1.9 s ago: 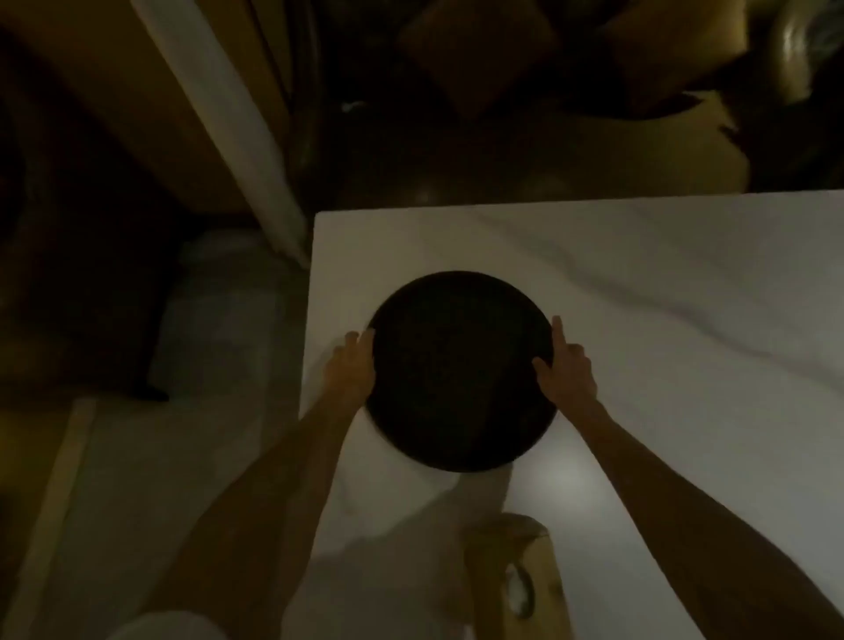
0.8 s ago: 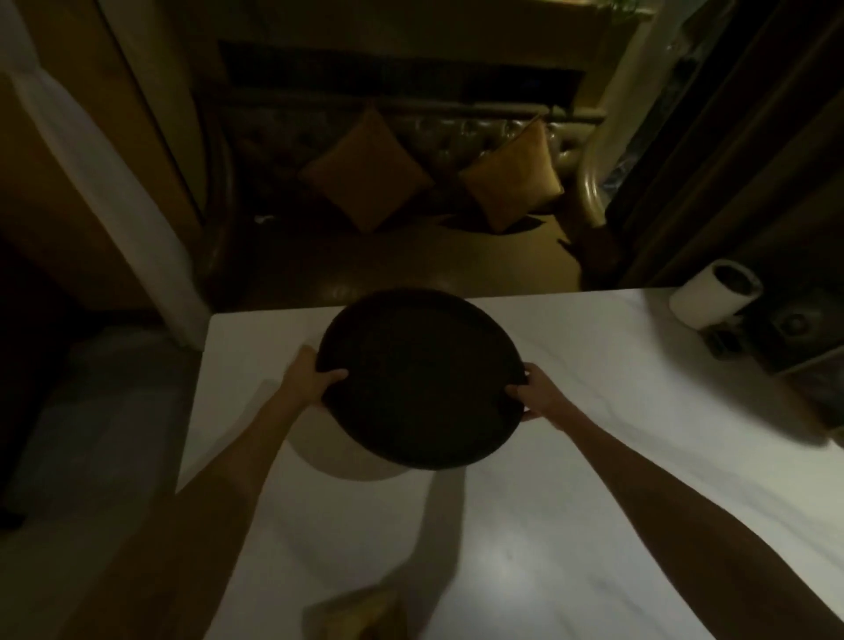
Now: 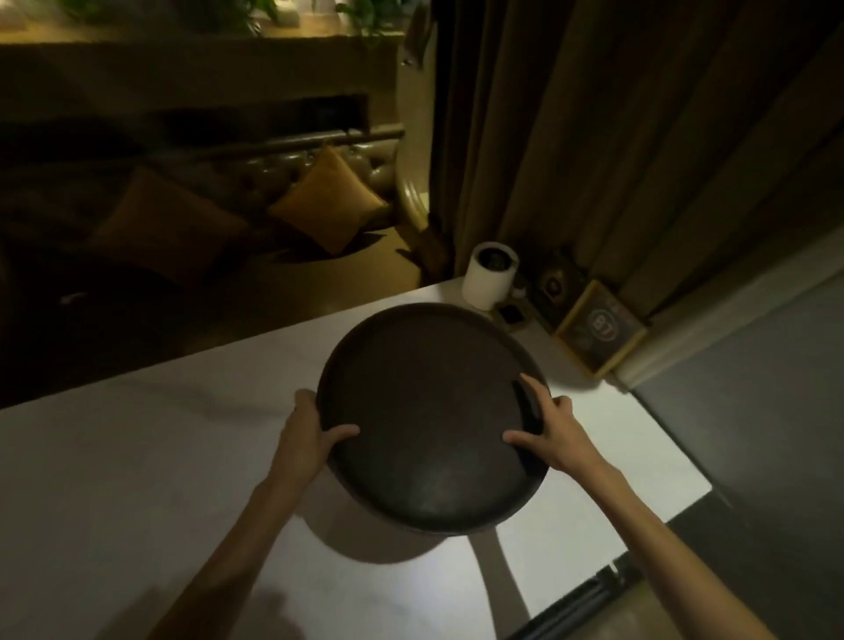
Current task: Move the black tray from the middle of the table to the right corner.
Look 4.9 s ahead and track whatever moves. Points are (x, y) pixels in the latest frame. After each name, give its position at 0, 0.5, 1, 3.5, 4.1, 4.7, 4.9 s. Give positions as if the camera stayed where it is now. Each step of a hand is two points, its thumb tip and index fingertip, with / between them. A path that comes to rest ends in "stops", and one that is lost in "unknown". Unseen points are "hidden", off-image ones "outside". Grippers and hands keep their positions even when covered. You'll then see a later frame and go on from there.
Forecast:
round black tray: (434, 418) (509, 429) (523, 429) (511, 411) (515, 404) stops
left hand: (361, 426)/(329, 397) (475, 440)/(451, 378) (516, 444)/(483, 391) (511, 433)/(496, 402) (491, 415)/(484, 401) (404, 403)/(394, 391) (316, 458)/(309, 438)
right hand: (503, 430)/(523, 375) (589, 425)/(591, 397) (596, 431)/(594, 396) (563, 440)/(564, 407) (582, 413)/(580, 415) (480, 367)/(473, 363) (409, 408)/(406, 395)

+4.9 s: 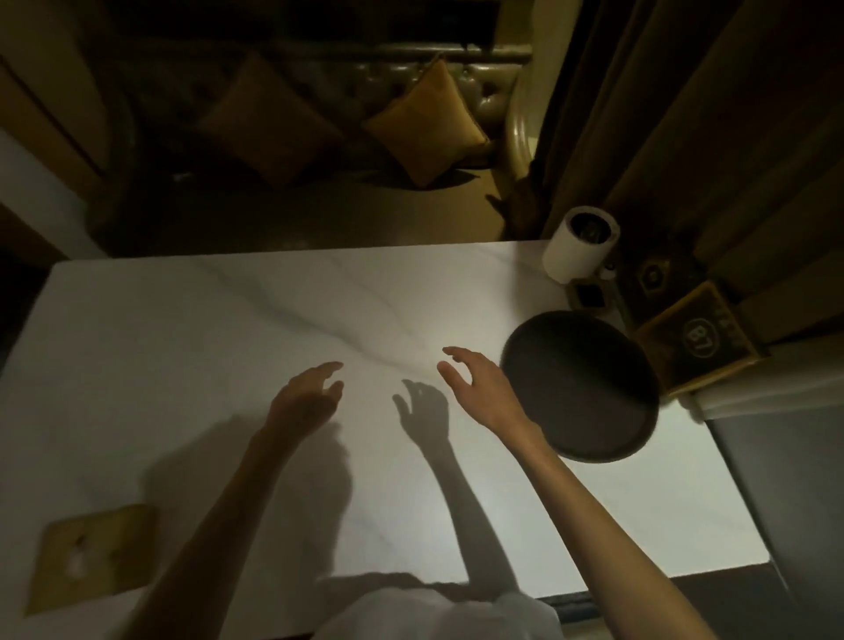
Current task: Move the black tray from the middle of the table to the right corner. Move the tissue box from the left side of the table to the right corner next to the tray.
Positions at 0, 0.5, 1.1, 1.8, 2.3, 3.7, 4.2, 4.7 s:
wooden tissue box: (92, 557) (92, 557) (104, 550) (178, 521) (280, 484) (620, 503) (710, 494) (714, 490)
left hand: (339, 382)/(339, 361) outside (8, 583)/(20, 574) (105, 554)/(111, 529) (227, 511)/(236, 496) unknown
right hand: (443, 363)/(445, 349) (111, 485)/(126, 460) (103, 545)/(140, 521) (159, 540)/(174, 514) (289, 497)/(293, 464) (670, 510)/(662, 484) (759, 506)/(755, 481) (741, 513)/(752, 486)

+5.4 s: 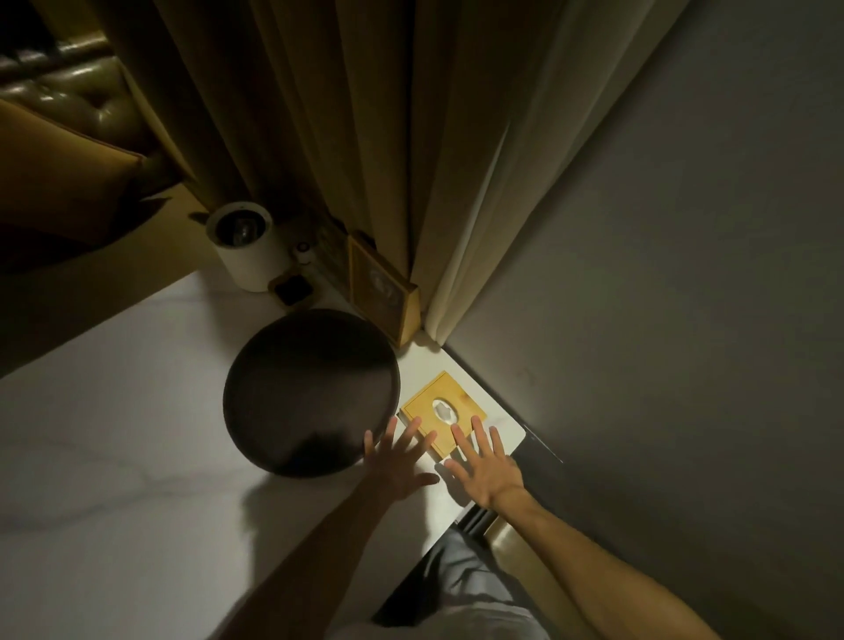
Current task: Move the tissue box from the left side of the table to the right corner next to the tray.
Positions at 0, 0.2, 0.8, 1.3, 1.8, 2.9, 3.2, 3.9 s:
wooden tissue box: (443, 413) (443, 399) (446, 385) (447, 381) stops
left hand: (439, 447)/(426, 441) (442, 429)/(429, 422) (454, 413)/(436, 405) (455, 451)/(433, 405) (439, 462)/(434, 416) (424, 428)/(433, 387) (404, 416)/(420, 377) (397, 409)/(419, 374)
right hand: (447, 460)/(458, 423) (446, 443)/(458, 410) (454, 426)/(462, 395) (454, 426)/(461, 392) (458, 422)/(462, 389) (442, 437)/(444, 400) (446, 442)/(446, 404) (448, 447)/(445, 404)

